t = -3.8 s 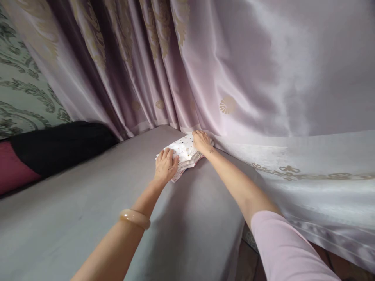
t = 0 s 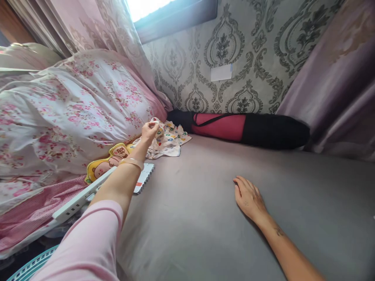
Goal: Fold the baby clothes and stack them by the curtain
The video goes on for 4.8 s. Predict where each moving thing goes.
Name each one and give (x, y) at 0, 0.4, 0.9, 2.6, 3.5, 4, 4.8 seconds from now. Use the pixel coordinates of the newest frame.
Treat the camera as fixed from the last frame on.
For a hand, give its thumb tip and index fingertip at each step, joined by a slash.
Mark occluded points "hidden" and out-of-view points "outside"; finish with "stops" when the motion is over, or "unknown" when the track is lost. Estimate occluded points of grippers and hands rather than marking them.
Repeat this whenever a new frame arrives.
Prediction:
white baby shirt with colorful letters: (166, 132) (190, 143) (215, 168) (265, 161) (252, 176) (258, 195) (257, 186)
left hand: (159, 125)/(156, 125) (207, 140)/(202, 138) (253, 183)/(256, 179) (252, 173)/(250, 164) (228, 150)/(229, 151) (250, 198)/(241, 187) (210, 163)/(216, 160)
right hand: (238, 187)/(233, 181) (238, 188)/(233, 181) (237, 185)/(233, 179) (292, 168)/(289, 164) (273, 169)/(268, 171) (278, 176)/(271, 176) (277, 191)/(273, 186)

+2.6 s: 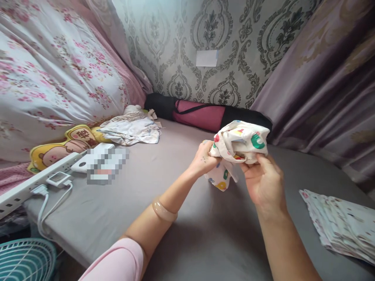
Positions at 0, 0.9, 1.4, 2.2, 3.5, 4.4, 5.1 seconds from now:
white baby shirt with colorful letters: (236, 148) (223, 161) (227, 177) (226, 170) (217, 181) (216, 187) (215, 187)
left hand: (224, 159)/(223, 151) (205, 137)/(206, 138) (220, 180)/(213, 171) (187, 149)/(194, 147) (203, 158)/(200, 158) (192, 162)/(188, 162) (202, 155)/(198, 158)
right hand: (255, 153)/(254, 150) (241, 155)/(237, 157) (244, 160)/(239, 161) (241, 173)/(239, 169) (246, 175)/(239, 170) (253, 178)/(248, 181) (227, 168)/(225, 170)

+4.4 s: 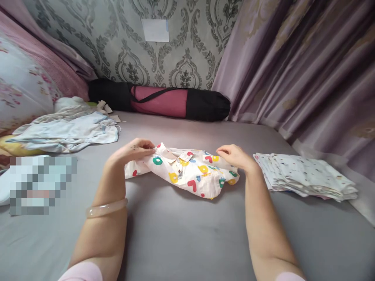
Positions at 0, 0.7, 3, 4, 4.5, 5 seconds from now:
white baby shirt with colorful letters: (187, 170) (184, 171) (185, 121) hidden hidden (182, 211)
left hand: (158, 153)/(156, 153) (163, 144)/(161, 147) unknown
right hand: (218, 154)/(215, 157) (194, 150)/(193, 153) (232, 75)/(234, 88) (281, 25)/(263, 22) unknown

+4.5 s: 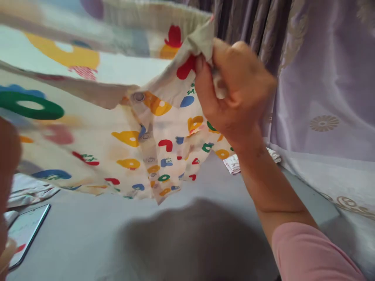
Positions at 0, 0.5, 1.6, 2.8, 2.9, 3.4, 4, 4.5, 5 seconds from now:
white baby shirt with colorful letters: (144, 129) (162, 201) (163, 200) (159, 199) (159, 199) (157, 196) (156, 193) (158, 193) (160, 194)
right hand: (207, 60)/(195, 52) (172, 136)/(178, 141) (170, 152)/(170, 153) (161, 160)/(165, 153) (161, 157)/(164, 153) (198, 158)/(199, 158) (193, 156)/(197, 149) (198, 159)/(193, 156) (203, 158)/(198, 157)

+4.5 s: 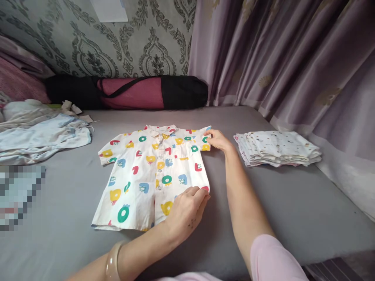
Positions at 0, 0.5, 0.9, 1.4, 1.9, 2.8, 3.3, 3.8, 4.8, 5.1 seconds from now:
white baby shirt with colorful letters: (156, 173) (159, 174) (163, 173) (163, 173) (171, 173) (160, 175) (159, 172) (158, 173) (153, 177) (151, 179)
left hand: (205, 197)/(206, 200) (211, 207)/(213, 207) (216, 222)/(218, 214) (111, 133)/(118, 134) (118, 140)/(117, 141) (106, 138)/(108, 130) (102, 143)/(95, 138) unknown
right hand: (208, 142)/(203, 136) (214, 141)/(209, 138) (191, 139)/(196, 132) (191, 140)/(199, 131) (190, 140)/(198, 133) (134, 144)/(140, 135) (162, 142)/(160, 138) (206, 180)/(213, 187) (206, 191)/(203, 190) (170, 159)/(171, 150)

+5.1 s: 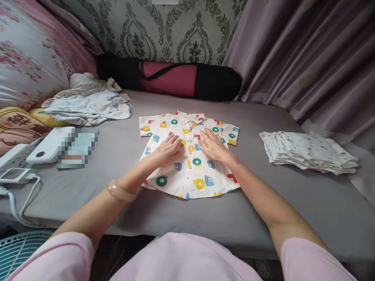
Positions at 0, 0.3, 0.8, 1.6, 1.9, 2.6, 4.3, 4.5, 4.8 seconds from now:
left hand: (182, 152)/(183, 146) (183, 167)/(183, 151) (171, 195)/(178, 173) (157, 158)/(161, 146) (159, 151)/(161, 148) (241, 137)/(237, 135) (195, 118)/(192, 119) (196, 120)/(189, 119) (197, 134)/(197, 127)
right hand: (201, 143)/(200, 136) (196, 159)/(197, 146) (200, 210)/(189, 188) (220, 177)/(216, 162) (229, 198)/(222, 182) (236, 182)/(238, 187) (223, 193)/(213, 189) (223, 192)/(213, 189) (228, 192)/(220, 193)

